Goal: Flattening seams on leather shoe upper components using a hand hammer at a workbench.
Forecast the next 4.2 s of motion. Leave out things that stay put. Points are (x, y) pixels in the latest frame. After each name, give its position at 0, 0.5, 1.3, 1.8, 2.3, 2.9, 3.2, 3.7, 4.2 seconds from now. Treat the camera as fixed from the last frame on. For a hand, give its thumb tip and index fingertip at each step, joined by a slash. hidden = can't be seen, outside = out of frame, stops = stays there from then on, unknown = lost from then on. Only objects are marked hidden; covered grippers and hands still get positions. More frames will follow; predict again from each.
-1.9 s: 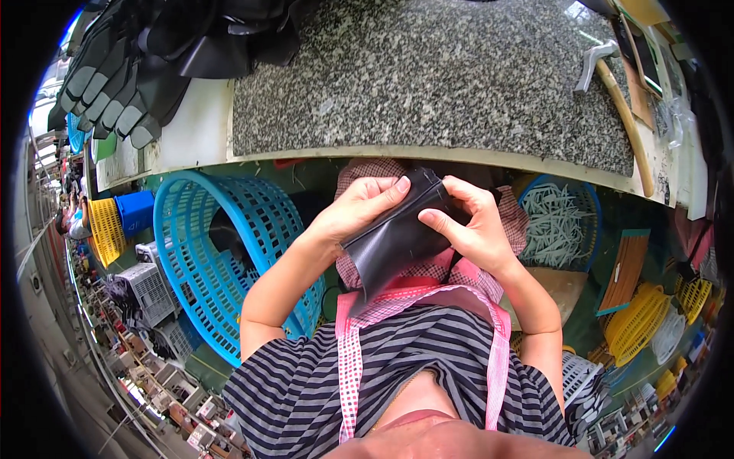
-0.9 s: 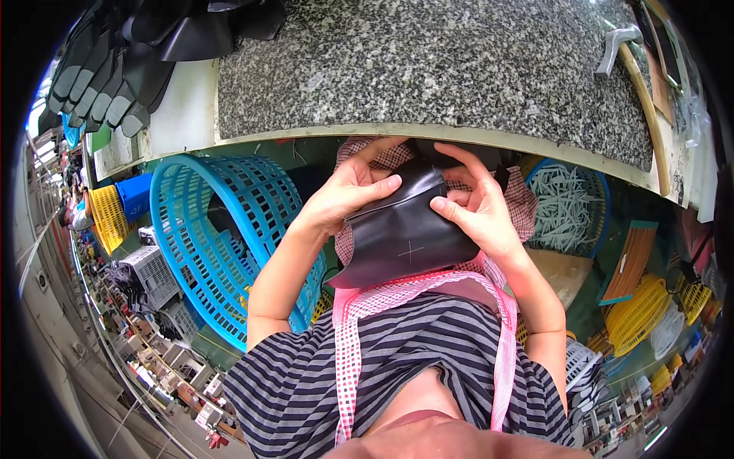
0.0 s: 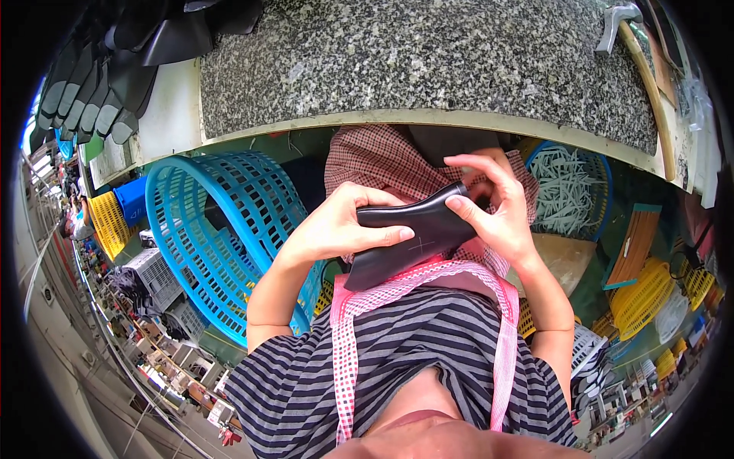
black leather shoe upper: (411, 238) (408, 229) (401, 229) (391, 230) (397, 233) (312, 209) (192, 222) hidden hidden
hammer with wooden handle: (640, 63) (640, 63) (640, 63) (640, 63) (640, 63) (640, 63) (640, 63) (640, 63) (628, 36)
left hand: (409, 239)/(413, 215) (407, 212)/(409, 205) (368, 194)/(385, 206) (363, 189)/(386, 197) (387, 217)/(389, 215) (289, 217)/(298, 204) (167, 272)/(183, 254) outside outside
right hand: (448, 194)/(448, 168) (442, 199)/(438, 181) (436, 204)/(434, 189) (427, 209)/(427, 194) (430, 210)/(434, 194) (409, 211)/(414, 166) (471, 153)/(472, 134) (623, 86)/(646, 64) (622, 46)/(630, 44)

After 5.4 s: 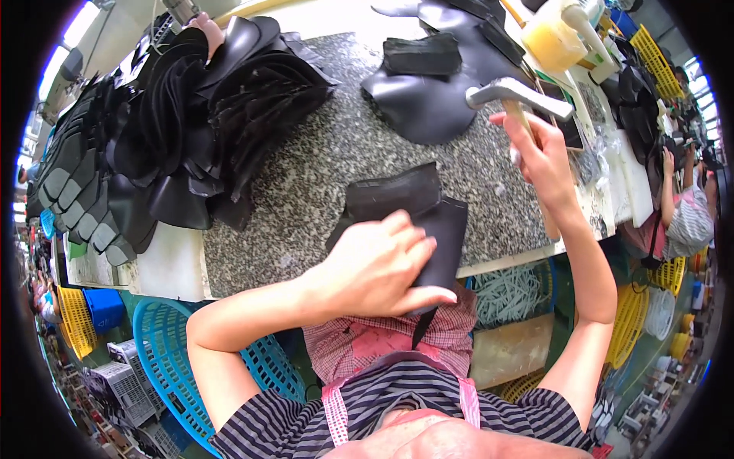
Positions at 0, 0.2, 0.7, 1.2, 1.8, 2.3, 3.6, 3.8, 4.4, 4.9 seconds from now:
hammer with wooden handle: (518, 117) (528, 178) (493, 255) (490, 259) (503, 219) (471, 224) (461, 246) (480, 225) (449, 256) (449, 256)
black leather shoe upper: (419, 224) (416, 247) (426, 257) (419, 258) (425, 254) (424, 256) (414, 257) (422, 253) (407, 256) (404, 256)
left hand: (437, 292)/(428, 244) (420, 228)/(416, 180) (407, 235)/(420, 228) (416, 229)/(411, 213) (413, 229)/(407, 210) (405, 239)/(403, 215) (389, 257)/(386, 245) (388, 257)/(384, 245) (375, 267)/(383, 254) (374, 263)/(381, 251)
right hand: (504, 119)/(494, 127) (519, 182)/(503, 189) (487, 268)/(481, 258) (480, 276)/(482, 268) (498, 237)/(486, 223) (469, 242)/(474, 232) (464, 263)/(461, 242) (472, 245)/(469, 224) (448, 268)/(455, 265) (447, 267)/(451, 264)

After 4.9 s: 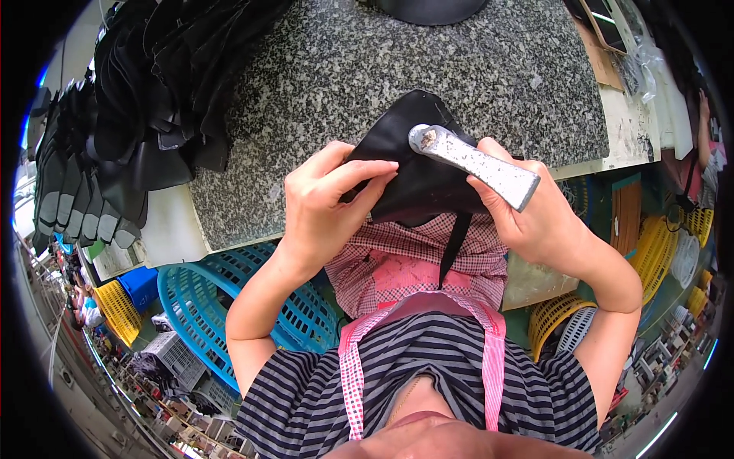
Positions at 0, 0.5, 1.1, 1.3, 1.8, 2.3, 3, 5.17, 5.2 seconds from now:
hammer with wooden handle: (477, 165) (464, 175) (474, 177) (493, 160) (463, 176) (469, 173) (442, 160) (519, 132) (506, 142)
black leather shoe upper: (419, 166) (418, 169) (414, 167) (415, 168) (413, 170) (412, 171) (407, 173) (457, 152) (456, 153)
left hand: (382, 178)/(388, 163) (389, 172)/(386, 155) (383, 180)/(378, 165) (381, 175)/(376, 162) (380, 178)/(376, 162) (360, 166)/(370, 156) (369, 167)/(365, 151) (405, 151)/(408, 113) (405, 151)/(407, 113)
right hand: (475, 179)/(480, 175) (482, 196)/(469, 170) (471, 189)/(464, 160) (493, 185)/(476, 170) (464, 194)/(463, 176) (457, 195)/(452, 155) (459, 183)/(459, 170) (499, 167)/(500, 144) (498, 171)/(499, 146)

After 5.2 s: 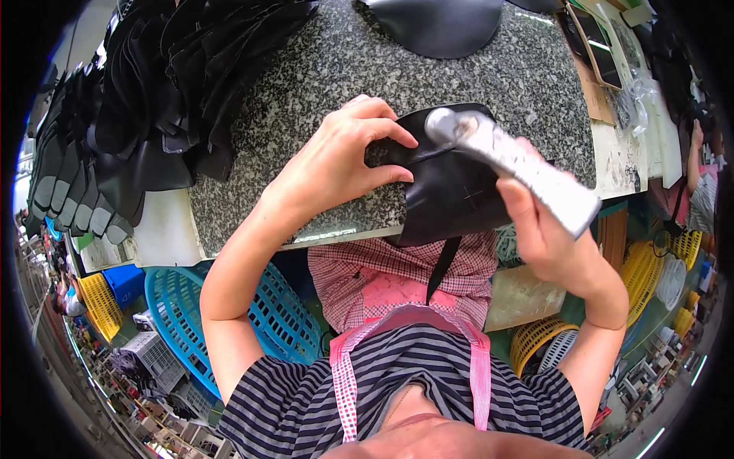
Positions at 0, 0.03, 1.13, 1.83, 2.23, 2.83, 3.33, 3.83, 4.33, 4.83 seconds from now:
hammer with wooden handle: (513, 168) (500, 176) (470, 188) (483, 57) (459, 104) outside outside outside outside (507, 185)
black leather shoe upper: (453, 181) (452, 183) (469, 168) (226, 331) hidden hidden hidden hidden hidden hidden
black leather shoe upper: hidden hidden hidden hidden hidden (450, 21) (415, 42) (392, 89) (451, 245) (425, 208)
small stack of black leather shoe uppers: (436, 23) (436, 23) (436, 23) outside (436, 20) outside (431, 9) (397, 43) (440, 21) (433, 33)
left hand: (405, 177)/(411, 141) (405, 177)/(410, 141) (403, 176)/(420, 134) (212, 367)/(209, 367) (195, 259)/(180, 248) (457, 9)/outside outside (304, 31)/outside (357, 208)/(390, 179) (415, 160)/(425, 144)
right hand: (492, 198)/(494, 178) (490, 202)/(493, 180) (477, 212)/(472, 179) (476, 66)/(475, 27) (468, 95)/(467, 83) outside outside (433, 13)/(432, 14) outside (507, 206)/(490, 181)

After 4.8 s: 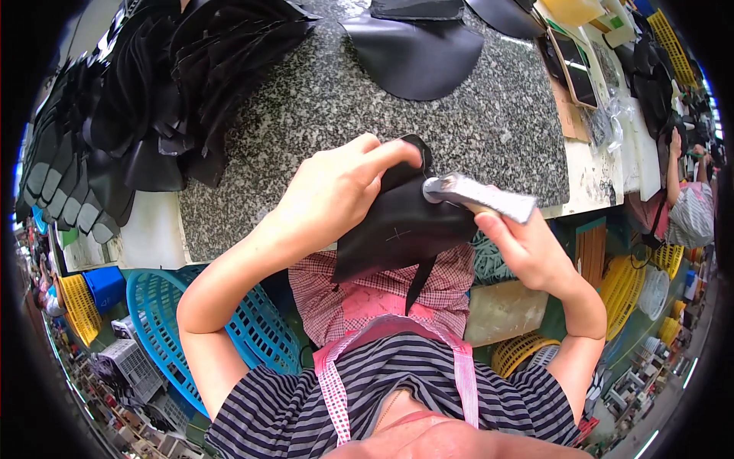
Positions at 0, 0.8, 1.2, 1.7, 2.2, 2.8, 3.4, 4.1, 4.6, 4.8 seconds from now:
hammer with wooden handle: (479, 199) (486, 197) (492, 167) (501, 166) (453, 183) (470, 190) (437, 205) (425, 198) (445, 198) (474, 222)
black leather shoe upper: (401, 220) (402, 210) (404, 209) (403, 210) (399, 212) (395, 212) (386, 212) (380, 212) (388, 208) (446, 188)
left hand: (393, 175)/(402, 161) (398, 178)/(393, 157) (399, 182)/(392, 160) (383, 193)/(381, 168) (382, 196)/(379, 174) (365, 207)/(361, 191) (355, 214)/(357, 202) (359, 207)/(354, 192) (356, 206)/(359, 196) (395, 197)/(400, 188)
right hand: (479, 217)/(463, 195) (490, 213)/(478, 206) (491, 192)/(480, 182) (492, 185)/(478, 158) (464, 204)/(465, 190) (455, 206)/(460, 196) (438, 221)/(443, 216) (431, 219)/(437, 206) (450, 216)/(451, 207) (469, 238)/(468, 225)

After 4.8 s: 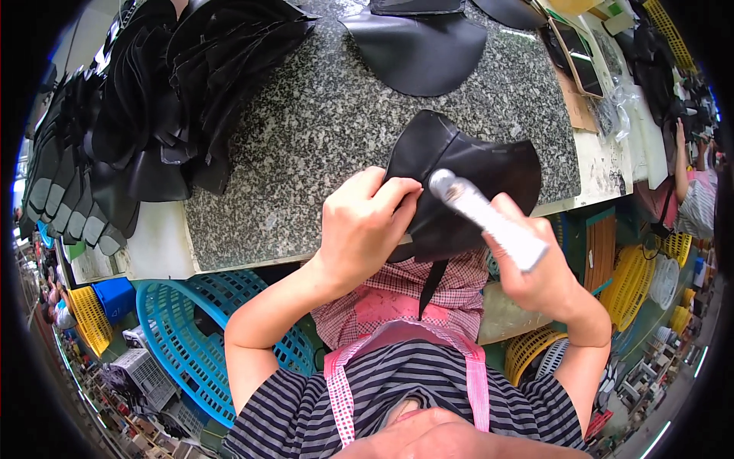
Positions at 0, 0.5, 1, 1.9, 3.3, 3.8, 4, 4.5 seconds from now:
hammer with wooden handle: (489, 218) (486, 215) (492, 189) (474, 191) (478, 227) (477, 227) (500, 200) (455, 205)
black leather shoe upper: (459, 184) (464, 182) (455, 183) (447, 188) stops
left hand: (408, 195)/(412, 186) (401, 193)/(406, 174) (406, 193)/(396, 177) (392, 197)/(394, 181) (396, 196)/(391, 172) (394, 192)/(393, 164) (394, 191)/(393, 163) (394, 197)/(395, 162)
right hand: (484, 234)/(483, 220) (481, 227)/(477, 203) (488, 207)/(481, 178) (467, 207)/(456, 187) (486, 244)/(478, 235) (474, 242)/(473, 228) (488, 219)/(475, 196) (466, 227)/(462, 208)

